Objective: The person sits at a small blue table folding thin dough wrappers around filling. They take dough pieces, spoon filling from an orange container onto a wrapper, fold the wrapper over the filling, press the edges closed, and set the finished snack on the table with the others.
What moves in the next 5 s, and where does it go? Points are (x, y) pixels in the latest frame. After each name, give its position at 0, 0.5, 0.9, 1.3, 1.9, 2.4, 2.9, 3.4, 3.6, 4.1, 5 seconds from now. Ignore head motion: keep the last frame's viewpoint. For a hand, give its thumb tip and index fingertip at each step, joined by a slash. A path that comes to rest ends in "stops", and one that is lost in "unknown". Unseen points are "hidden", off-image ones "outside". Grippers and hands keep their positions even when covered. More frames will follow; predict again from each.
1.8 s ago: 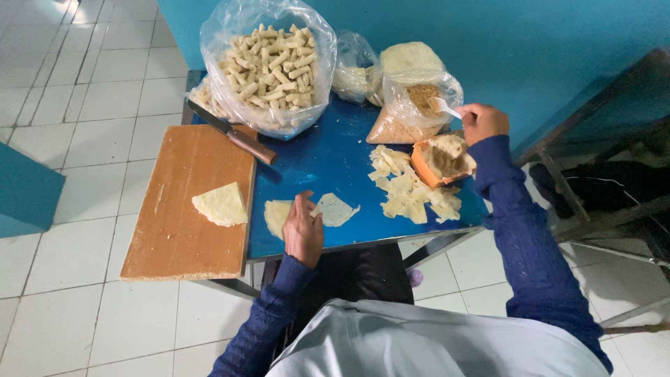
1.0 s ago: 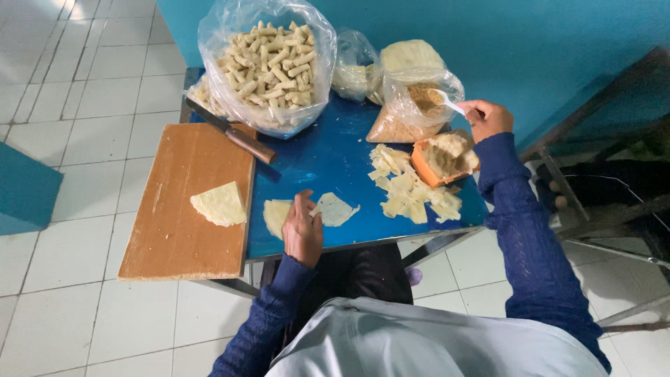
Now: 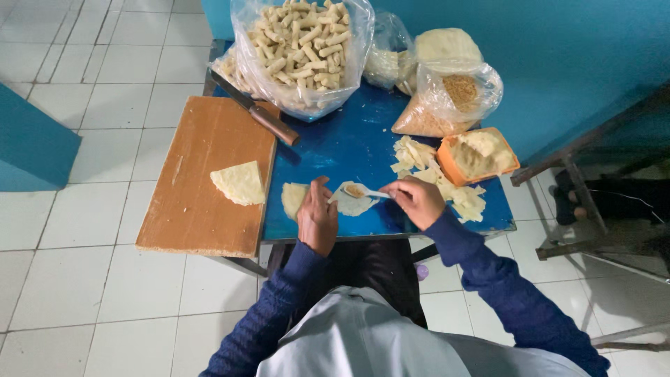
white plastic spoon: (367, 193) (361, 200) (450, 131) (464, 105) (447, 135) (360, 200) (458, 116) hidden hidden hidden hidden
left hand: (332, 202)/(325, 178) (334, 202)/(328, 178) (336, 201)/(334, 178) (335, 202)/(331, 178) (332, 202)/(327, 179) (329, 201)/(328, 180) (338, 201)/(337, 177) (343, 210)/(341, 189) (348, 217)/(345, 191) (351, 219)/(348, 193) (353, 223)/(350, 201)
right hand: (392, 193)/(384, 189) (399, 209)/(380, 199) (475, 145)/(465, 137) (480, 101)/(472, 99) (471, 145)/(462, 140) (391, 205)/(380, 202) (482, 136)/(472, 130) (379, 207)/(378, 195) (375, 202)/(375, 199) (373, 200)/(377, 197) (364, 207)/(361, 202)

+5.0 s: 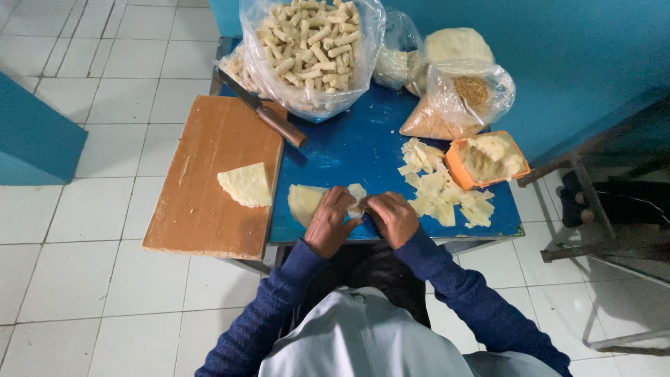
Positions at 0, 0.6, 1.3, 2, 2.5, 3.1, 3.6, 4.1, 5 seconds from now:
small stack of triangular wrappers: (304, 202) (304, 202) (304, 202) (304, 202) (317, 203) (321, 200) (339, 193) (337, 198) (347, 193)
single triangular dough wrapper: hidden hidden hidden hidden hidden hidden hidden (368, 142) (358, 163)
left hand: (358, 224)/(355, 202) (350, 197)/(352, 198) (353, 209)/(351, 207) (350, 208)/(353, 200) (310, 205)/(304, 178) (315, 202)/(309, 195) (340, 207)/(339, 185) (328, 201)/(327, 193) (347, 195)/(342, 192)
right hand: (370, 208)/(366, 203) (364, 204)/(361, 197) (360, 210)/(363, 205) (385, 219)/(366, 203) (381, 193)/(358, 172) (381, 97)/(381, 69) (349, 201)/(349, 190) (372, 156)/(373, 153) (358, 194)/(356, 195)

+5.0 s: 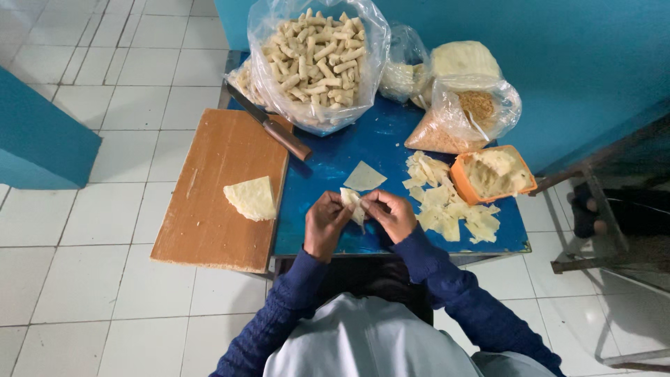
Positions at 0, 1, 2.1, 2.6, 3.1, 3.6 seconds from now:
small stack of triangular wrappers: (352, 204) (336, 203) (350, 221) (332, 212) (323, 213) (330, 213)
single triangular dough wrapper: hidden hidden hidden (383, 176) (369, 196) (363, 199)
left hand: (352, 205)/(347, 202) (326, 204)/(327, 202) (346, 219)/(343, 217) (314, 210)/(315, 214) (312, 211)/(309, 212) (322, 212)/(318, 214)
right hand: (363, 204)/(361, 205) (372, 201)/(366, 195) (365, 215)/(362, 217) (403, 167)/(403, 167) (376, 206)/(373, 201) (370, 211)/(366, 205)

